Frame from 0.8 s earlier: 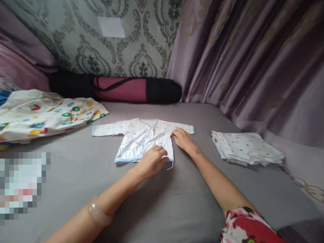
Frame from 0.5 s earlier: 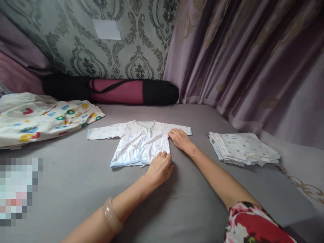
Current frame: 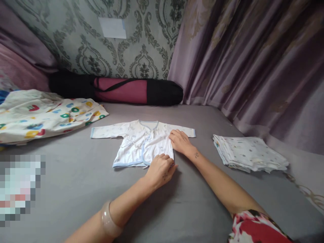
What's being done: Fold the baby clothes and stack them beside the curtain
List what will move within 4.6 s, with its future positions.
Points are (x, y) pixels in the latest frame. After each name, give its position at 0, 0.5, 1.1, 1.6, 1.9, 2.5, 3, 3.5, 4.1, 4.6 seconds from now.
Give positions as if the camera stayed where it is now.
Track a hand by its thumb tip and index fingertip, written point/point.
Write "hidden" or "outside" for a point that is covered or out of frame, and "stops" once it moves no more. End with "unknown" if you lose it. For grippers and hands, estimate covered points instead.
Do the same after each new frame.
left hand: (176, 165)/(171, 168) (145, 150)/(140, 152) (145, 152)/(143, 154) (144, 150)/(141, 152) (145, 152)/(143, 153) (147, 156)/(152, 148) (148, 160)/(145, 146) (140, 157)/(145, 149) (116, 150)/(117, 153) (120, 154)/(118, 156)
right hand: (173, 138)/(171, 140) (151, 130)/(147, 129) (154, 131)/(149, 127) (151, 129)/(149, 127) (153, 130)/(149, 130) (157, 130)/(154, 127) (153, 139)/(155, 130) (148, 174)/(143, 159) (152, 149)/(154, 138) (128, 155)/(130, 153)

